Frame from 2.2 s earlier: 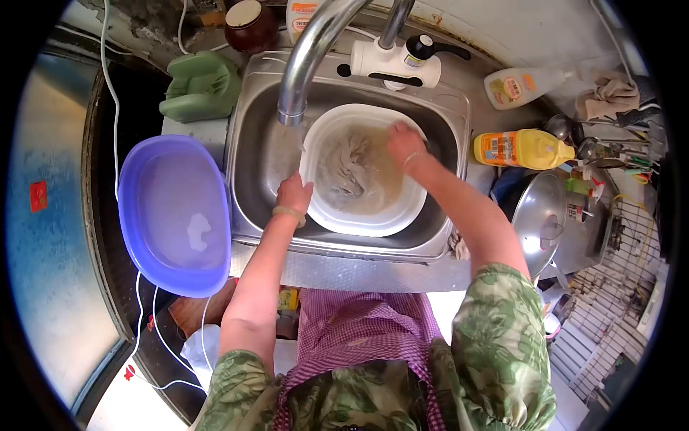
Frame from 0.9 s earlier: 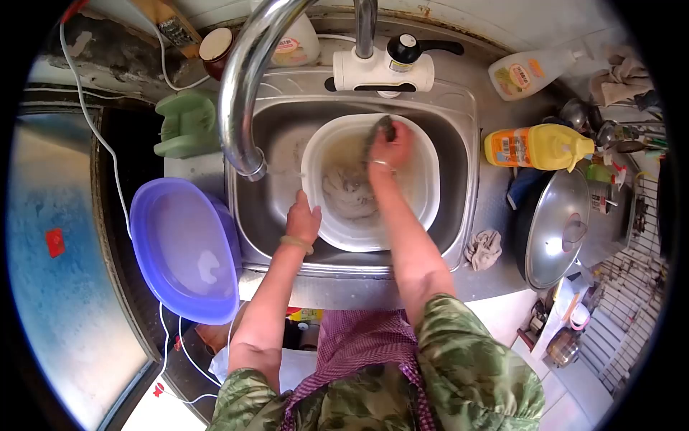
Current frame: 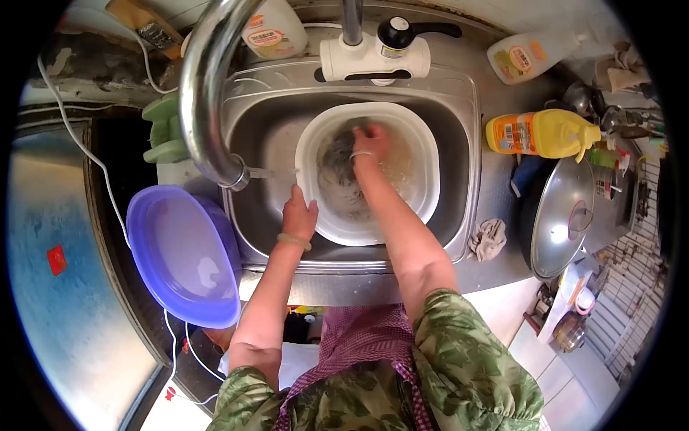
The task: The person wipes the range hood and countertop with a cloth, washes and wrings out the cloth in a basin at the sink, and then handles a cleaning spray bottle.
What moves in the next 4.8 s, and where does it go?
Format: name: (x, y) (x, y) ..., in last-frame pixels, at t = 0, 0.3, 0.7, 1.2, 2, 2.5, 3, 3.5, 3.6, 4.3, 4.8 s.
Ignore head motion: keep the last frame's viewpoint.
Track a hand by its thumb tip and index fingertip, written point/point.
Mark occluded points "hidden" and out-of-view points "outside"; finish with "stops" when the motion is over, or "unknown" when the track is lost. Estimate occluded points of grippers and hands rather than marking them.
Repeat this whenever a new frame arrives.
dark steel wool scourer: (349, 143) (350, 150) hidden hidden hidden hidden (362, 232) (378, 239) (410, 206) (313, 229) (301, 230)
left hand: (314, 201)/(302, 192) (315, 200)/(303, 191) (312, 198)/(300, 191) (304, 193)/(294, 192) (303, 191)/(293, 191) (298, 189)/(288, 188) (298, 187)/(291, 191) (296, 185)/(289, 190) (296, 185)/(289, 190) (290, 183)/(292, 188) (273, 178)/(292, 191)
right hand: (369, 129)/(379, 128) (355, 129)/(362, 125) (359, 138)/(358, 130) (355, 157)/(348, 155) (384, 153)/(380, 150) (344, 168)/(340, 166) (356, 230)/(349, 226) (388, 227)/(378, 222) (410, 193)/(402, 188) (311, 223)/(305, 212) (302, 229)/(299, 218)

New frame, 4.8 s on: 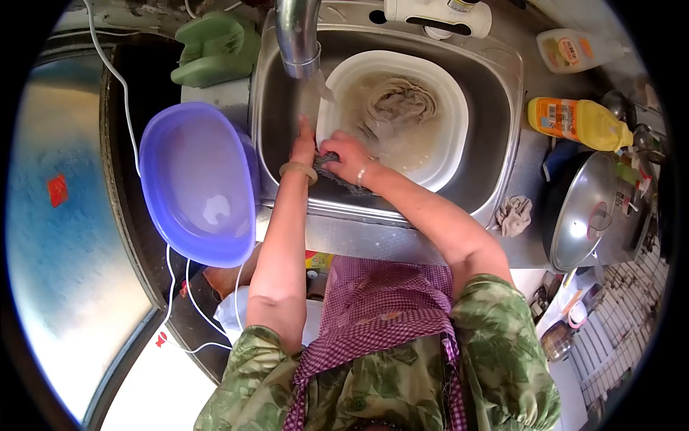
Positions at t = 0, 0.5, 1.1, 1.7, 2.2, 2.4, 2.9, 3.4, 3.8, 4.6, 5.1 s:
wet grey cleaning cloth: (399, 106) (399, 106) (390, 109) (374, 116) (386, 131) (385, 120) (372, 146) (414, 115) (383, 116) (386, 118) (363, 132)
dark steel wool scourer: (333, 168) (366, 106) (489, 130) stops
left hand: (305, 115)/(322, 134) (319, 130)/(307, 139) (370, 130)/(355, 108) (345, 95)/(373, 99) (365, 109)/(362, 103) (357, 122)/(334, 117) (325, 159)/(317, 136) (390, 126)/(378, 95) (361, 139)/(341, 114) (356, 102)/(351, 111) (352, 120)/(362, 108)
right hand: (331, 169)/(331, 157) (371, 93)/(374, 81) (405, 121)/(404, 95) (364, 140)/(371, 119) (378, 104)/(384, 99) (403, 97)/(409, 85) (404, 122)/(402, 104) (406, 130)/(399, 102) (405, 124)/(401, 100) (380, 128)/(391, 96) (347, 157)/(352, 137)

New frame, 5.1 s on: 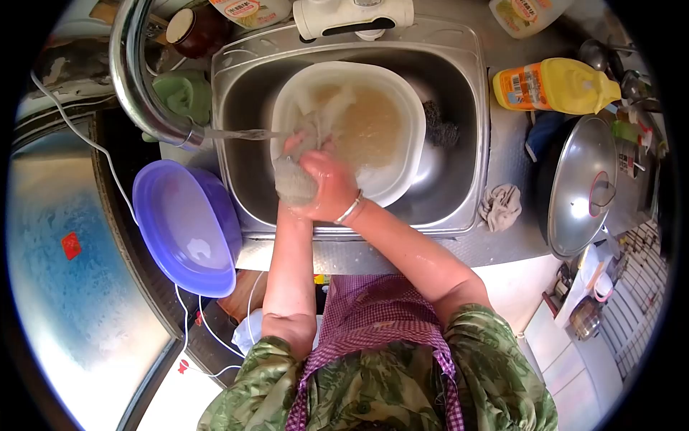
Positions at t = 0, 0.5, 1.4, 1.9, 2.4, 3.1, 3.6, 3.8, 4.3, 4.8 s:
white plastic basin: (349, 135) (342, 138) (344, 141) (350, 139) (355, 140) (358, 137) (362, 138) (360, 137) (368, 138) (367, 135)
wet grey cleaning cloth: (300, 162) (303, 193) (307, 184) (312, 183) (314, 182) (318, 182) (323, 181) (319, 183) (326, 179) (326, 182)
dark steel wool scourer: (440, 126) (417, 125) (390, 124) (383, 105) (374, 84) (354, 109) (380, 109) (391, 110) (420, 111) (361, 78)
left hand: (302, 146)/(314, 131) (277, 168)/(271, 155) (284, 166)/(274, 157) (293, 167)/(282, 159) (294, 164)/(284, 158) (296, 163)/(286, 155) (300, 163)/(290, 152) stops
right hand: (297, 186)/(298, 166) (413, 134)/(415, 109) (396, 106)/(396, 100) (388, 106)/(393, 106) (387, 103)/(390, 97) (370, 111)/(360, 103) (395, 99)/(391, 97) (391, 103)/(385, 99) (420, 112)/(417, 100) (355, 83)/(360, 74)

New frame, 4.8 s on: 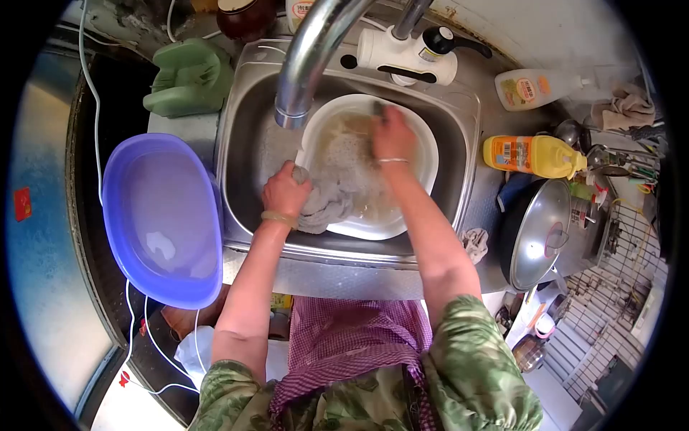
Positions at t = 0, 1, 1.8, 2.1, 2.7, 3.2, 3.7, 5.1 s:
white plastic basin: (367, 167) (367, 165) (368, 165) (368, 164) (356, 167) (372, 183) (414, 207) (345, 162)
wet grey cleaning cloth: (322, 204) (322, 202) (320, 205) (321, 204) (306, 201) (307, 218) (328, 250) (316, 209)
dark steel wool scourer: (378, 114) (387, 126) (410, 134) (326, 139) (375, 150) (411, 159) stops
left hand: (306, 180)/(294, 168) (309, 180)/(295, 168) (308, 179)/(294, 166) (309, 180)/(292, 165) (291, 184)/(274, 172) (298, 195)/(300, 195) (346, 251)/(366, 226) (313, 196)/(289, 172)
right hand: (374, 118)/(379, 111) (380, 115)/(390, 115) (404, 129)/(430, 134) (335, 135)/(350, 118) (415, 171)/(428, 153) (426, 167)/(425, 153) (451, 138)/(453, 134) (350, 207)/(347, 192)

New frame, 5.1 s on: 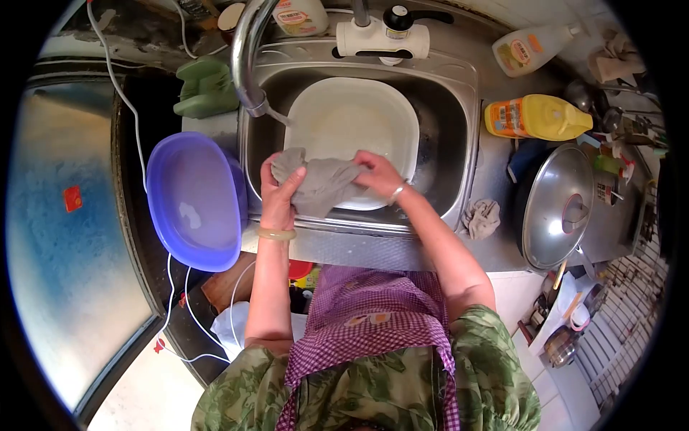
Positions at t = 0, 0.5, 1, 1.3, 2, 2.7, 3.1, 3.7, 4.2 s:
wet grey cleaning cloth: (318, 181) (332, 149) (330, 145) (330, 140) (328, 145) (325, 140) (300, 150) (322, 141) (333, 148)
left hand: (306, 169)/(290, 152) (345, 153)/(318, 129) (307, 158)/(300, 132) (313, 153)/(298, 132) (327, 154)/(316, 135) (303, 132)/(314, 133) (294, 131)/(310, 121) (296, 133)/(304, 129) (298, 133)/(304, 133)
right hand: (353, 179)/(350, 167) (359, 163)/(358, 141) (354, 128)/(360, 130) (348, 138)/(359, 126) (348, 161)/(338, 123) (326, 153)/(332, 127) (287, 178)/(294, 163) (328, 141)/(336, 136) (343, 144)/(347, 131)

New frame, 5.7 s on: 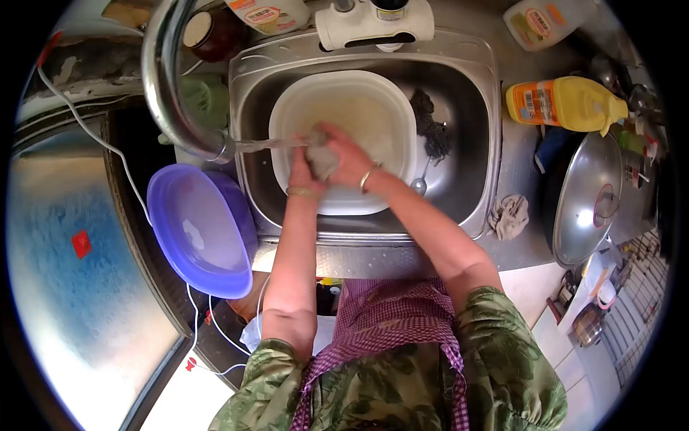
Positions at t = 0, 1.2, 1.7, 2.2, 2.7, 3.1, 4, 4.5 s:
wet grey cleaning cloth: (321, 154) (329, 146) (323, 154) (346, 135) (310, 161) (336, 142) (339, 146) (308, 178)
left hand: (300, 137)/(315, 132) (300, 137)/(316, 133) (309, 141)/(314, 133) (331, 149)/(309, 128) (305, 178)/(288, 141) (311, 150)/(307, 149) (304, 146)/(304, 139) (288, 146)/(312, 131)
right hand: (323, 177)/(321, 147) (326, 145)/(336, 124) (331, 124)/(342, 125) (333, 119)/(332, 106) (338, 163)/(333, 123) (357, 141)/(367, 112) (347, 117)/(360, 107) (309, 217)/(302, 185)

